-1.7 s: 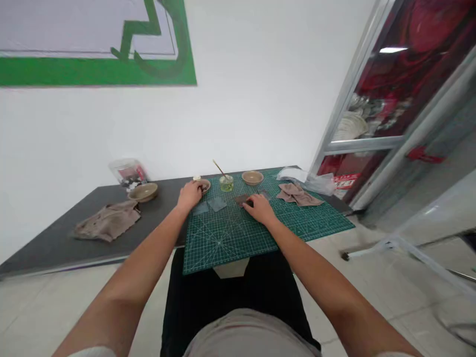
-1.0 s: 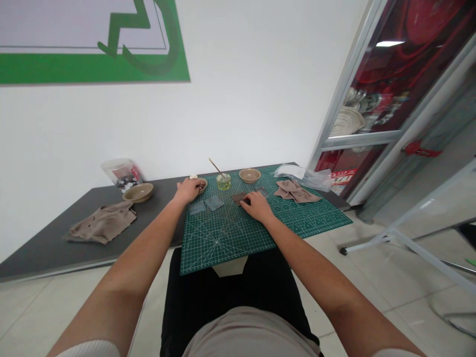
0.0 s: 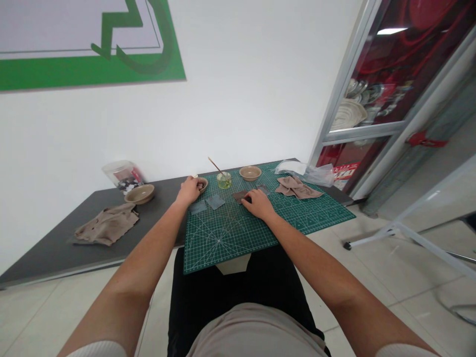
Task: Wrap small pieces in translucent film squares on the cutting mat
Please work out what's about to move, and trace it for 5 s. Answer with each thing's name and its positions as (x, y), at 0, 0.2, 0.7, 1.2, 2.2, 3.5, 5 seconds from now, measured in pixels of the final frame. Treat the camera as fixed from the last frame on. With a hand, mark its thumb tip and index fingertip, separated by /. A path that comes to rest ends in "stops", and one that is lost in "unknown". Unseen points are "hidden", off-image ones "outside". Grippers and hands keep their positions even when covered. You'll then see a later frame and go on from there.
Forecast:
small dark piece: (200, 185) (200, 185) (218, 205) (229, 213) stops
left hand: (199, 186)/(203, 183) (201, 188)/(202, 183) (221, 207)/(220, 208) (231, 215)/(232, 212) stops
right hand: (242, 200)/(246, 201) (242, 200)/(246, 200) (239, 206)/(242, 198) (239, 205)/(241, 198) (246, 192)/(247, 193) (241, 199)/(240, 193) (254, 191)/(254, 190)

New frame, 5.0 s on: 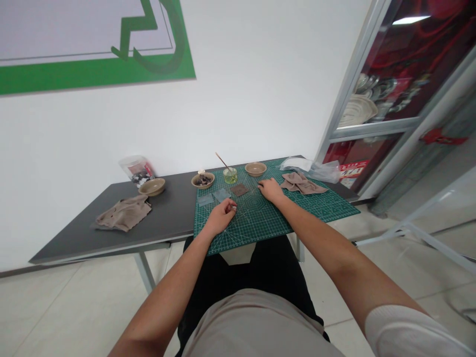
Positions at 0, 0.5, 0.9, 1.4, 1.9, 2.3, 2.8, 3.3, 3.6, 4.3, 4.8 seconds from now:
small dark piece: (233, 206) (233, 206) (235, 196) (227, 194) stops
small translucent grey film square: (261, 184) (261, 177) (242, 189) (233, 191) (234, 194) (230, 195) stops
left hand: (235, 209)/(236, 207) (235, 209)/(236, 207) (237, 200)/(236, 198) (229, 194)/(229, 196) (234, 200)/(231, 197) (232, 199)/(230, 199) (231, 197)/(228, 197) stops
right hand: (259, 186)/(258, 185) (262, 179)/(260, 178) (244, 189)/(242, 183) (235, 190)/(235, 190) (235, 196)/(231, 191) (235, 201)/(225, 194) stops

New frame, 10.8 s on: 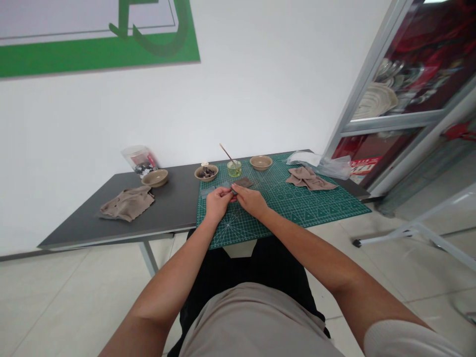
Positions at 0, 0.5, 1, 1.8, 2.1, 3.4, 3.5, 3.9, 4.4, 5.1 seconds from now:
small translucent grey film square: (234, 188) (233, 189) (235, 187) (243, 186) (239, 187) stops
right hand: (239, 195)/(230, 186) (238, 197)/(229, 188) (238, 195)/(232, 184) (243, 187)/(237, 182) (241, 191)/(234, 186) (238, 193)/(235, 192) stops

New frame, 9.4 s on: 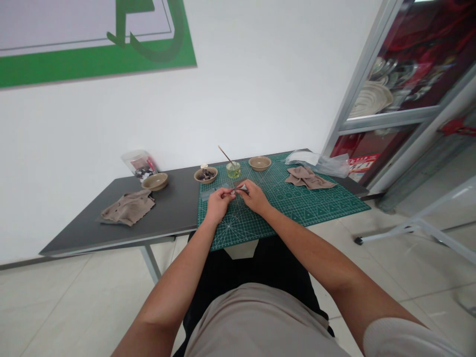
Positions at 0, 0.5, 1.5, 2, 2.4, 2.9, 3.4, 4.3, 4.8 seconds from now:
right hand: (237, 190)/(237, 190) (237, 193)/(237, 194) (238, 193)/(236, 193) (239, 192)/(238, 193) (241, 188)/(237, 187) (238, 193)/(230, 189) (240, 195)/(230, 188) (238, 198)/(228, 189) (238, 195)/(232, 186)

